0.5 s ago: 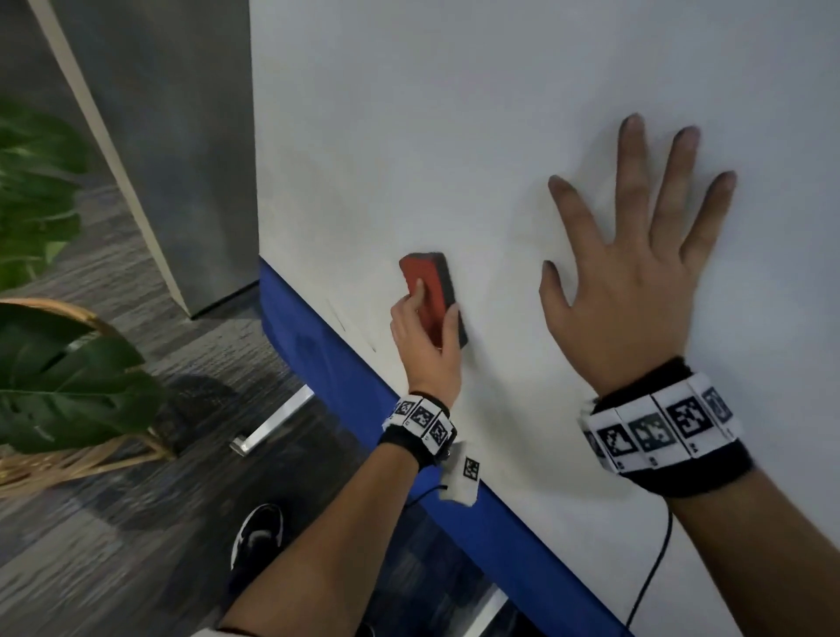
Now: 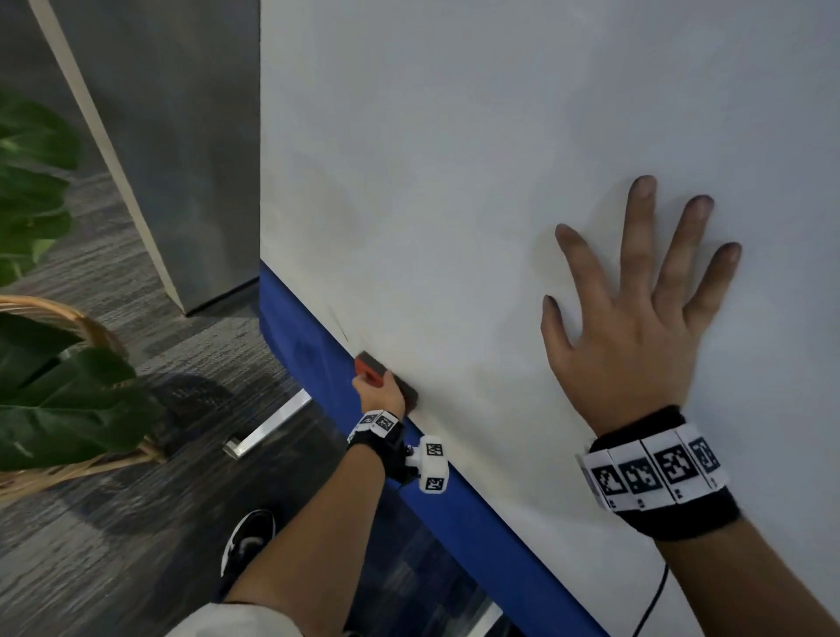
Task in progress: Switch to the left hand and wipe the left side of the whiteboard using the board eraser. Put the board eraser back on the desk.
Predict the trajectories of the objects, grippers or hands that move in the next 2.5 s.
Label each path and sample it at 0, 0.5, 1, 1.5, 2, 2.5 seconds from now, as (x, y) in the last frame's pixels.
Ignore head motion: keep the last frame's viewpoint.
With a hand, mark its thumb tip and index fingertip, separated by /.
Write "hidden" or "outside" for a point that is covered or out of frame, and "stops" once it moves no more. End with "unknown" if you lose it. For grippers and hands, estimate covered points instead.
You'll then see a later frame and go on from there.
red board eraser: (385, 380) (362, 362) (370, 397) (427, 380) hidden outside
left hand: (386, 372)/(372, 376) (361, 356)/(350, 358) (370, 388)/(359, 385) (429, 381)/(415, 350) unknown
right hand: (569, 288)/(579, 223) (558, 276)/(572, 219) (551, 285)/(565, 221) (601, 413)/(602, 345) unknown

